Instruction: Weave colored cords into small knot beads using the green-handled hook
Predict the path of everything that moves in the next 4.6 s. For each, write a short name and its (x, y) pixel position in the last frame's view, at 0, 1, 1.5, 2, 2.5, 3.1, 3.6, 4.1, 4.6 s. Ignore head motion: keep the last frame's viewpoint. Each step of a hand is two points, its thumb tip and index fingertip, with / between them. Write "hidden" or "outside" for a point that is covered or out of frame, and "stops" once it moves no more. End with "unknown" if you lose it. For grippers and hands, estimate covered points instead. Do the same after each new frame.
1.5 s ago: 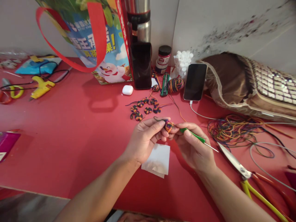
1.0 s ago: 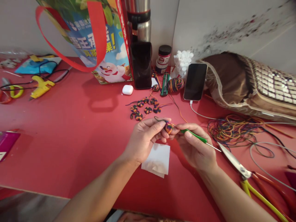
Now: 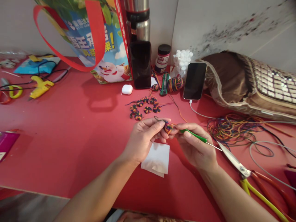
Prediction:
green-handled crochet hook: (196, 136) (196, 136) (194, 136) (192, 140) (193, 140) (205, 158) (207, 160) (205, 157) (204, 153)
multicolored cord knot bead with trailing cord: (168, 128) (170, 128) (170, 128) (172, 131) (174, 131) (181, 143) (182, 144) (182, 141) (182, 144)
left hand: (168, 122)/(170, 122) (171, 124)/(172, 122) (173, 125)/(171, 124) (175, 128)/(170, 129) (174, 132)/(170, 117) (182, 142)/(176, 114) (186, 144)/(162, 97) (185, 141)/(168, 104) (184, 145)/(168, 104)
right hand: (184, 134)/(180, 128) (184, 132)/(180, 126) (182, 130)/(177, 125) (176, 130)/(172, 125) (179, 131)/(175, 128) (188, 143)/(186, 138) (187, 144)/(182, 140) (187, 143)/(184, 137) (193, 143)/(184, 137)

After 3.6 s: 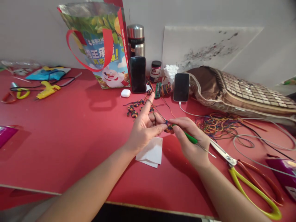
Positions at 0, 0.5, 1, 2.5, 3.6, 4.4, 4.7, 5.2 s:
green-handled crochet hook: (189, 137) (188, 137) (187, 133) (187, 132) (181, 131) (183, 125) (187, 125) (197, 125)
multicolored cord knot bead with trailing cord: (169, 128) (170, 126) (170, 130) (169, 129) (165, 126) (168, 128) (171, 133) (173, 138)
left hand: (171, 124)/(154, 93) (171, 123)/(158, 99) (171, 127)/(159, 100) (177, 131)/(162, 99) (174, 125)/(153, 96) (171, 129)/(159, 98) (174, 134)/(165, 98) (177, 141)/(174, 104)
right hand: (174, 127)/(169, 123) (174, 127)/(171, 121) (179, 126)/(171, 123) (180, 122)/(174, 124) (175, 130)/(168, 124) (190, 117)/(177, 118) (194, 114)/(180, 123) (207, 111)/(188, 125)

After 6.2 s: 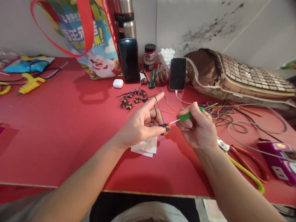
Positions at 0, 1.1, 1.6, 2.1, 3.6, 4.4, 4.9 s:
green-handled crochet hook: (191, 114) (180, 139) (184, 136) (190, 124) (179, 116) (174, 126) (174, 129)
multicolored cord knot bead with trailing cord: (165, 129) (158, 117) (157, 117) (158, 123) (163, 115) (160, 115) (161, 117)
left hand: (170, 131)/(166, 93) (162, 115)/(154, 92) (161, 117)/(155, 82) (162, 122)/(164, 91) (165, 113)/(157, 90) (163, 115)/(151, 94) (167, 116)/(155, 93)
right hand: (193, 101)/(182, 115) (166, 128)/(162, 114) (168, 129)/(160, 119) (185, 117)/(173, 122) (178, 115)/(172, 109) (168, 123)/(162, 111) (164, 127)/(160, 112)

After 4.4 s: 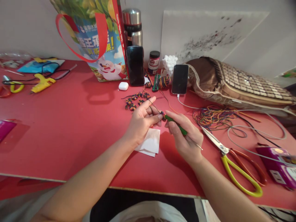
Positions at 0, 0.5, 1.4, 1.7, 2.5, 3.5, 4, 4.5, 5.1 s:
green-handled crochet hook: (177, 126) (177, 128) (183, 122) (177, 128) (185, 122) (185, 130) (180, 129) (178, 130) (182, 133)
left hand: (167, 115)/(155, 96) (171, 116)/(159, 96) (164, 112)/(155, 90) (174, 117)/(160, 93) (165, 115)/(160, 93) (170, 118)/(159, 89) (172, 118)/(158, 89) (172, 118)/(160, 91) (169, 117)/(160, 92)
right hand: (171, 124)/(166, 112) (167, 127)/(164, 113) (181, 121)/(173, 111) (169, 125)/(165, 113) (184, 116)/(173, 114) (172, 127)/(169, 117) (172, 126)/(169, 115) (170, 132)/(170, 118) (170, 129)/(164, 116)

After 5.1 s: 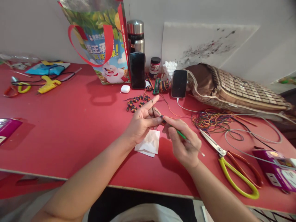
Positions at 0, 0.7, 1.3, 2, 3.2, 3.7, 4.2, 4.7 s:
green-handled crochet hook: (179, 133) (183, 127) (183, 123) (183, 123) (191, 125) (194, 125) (194, 123) (182, 119)
multicolored cord knot bead with trailing cord: (163, 121) (163, 119) (163, 118) (163, 117) (162, 117) (162, 119) (162, 124) (168, 118)
left hand: (168, 118)/(160, 95) (166, 115)/(157, 91) (165, 115)/(158, 92) (166, 114)/(156, 90) (165, 115)/(160, 89) (164, 117)/(165, 93) (166, 123)/(169, 98) (171, 117)/(166, 94)
right hand: (168, 129)/(163, 117) (180, 122)/(171, 116) (182, 120)/(172, 115) (183, 120)/(175, 114) (188, 120)/(180, 116) (189, 121)/(185, 118) (190, 117)/(185, 120) (185, 114)/(177, 111)

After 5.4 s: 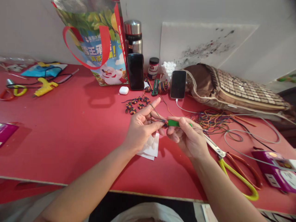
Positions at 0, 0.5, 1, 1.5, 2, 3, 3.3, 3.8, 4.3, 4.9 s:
green-handled crochet hook: (179, 124) (175, 118) (171, 119) (173, 119) (176, 118) (176, 121) (179, 123) (180, 123) (181, 123) (182, 125)
multicolored cord knot bead with trailing cord: (165, 124) (160, 117) (157, 120) (162, 120) stops
left hand: (169, 122)/(162, 95) (164, 117)/(160, 95) (161, 116)/(153, 97) (165, 121)/(160, 98) (165, 119)/(157, 95) stops
right hand: (180, 119)/(170, 118) (176, 113)/(167, 113) (170, 113)/(162, 112) (176, 112)/(165, 113) (179, 109)/(168, 113) (176, 114)/(167, 112) (171, 117)/(166, 115) (172, 114)/(167, 116) (171, 115)/(165, 114) (172, 117)/(168, 118)

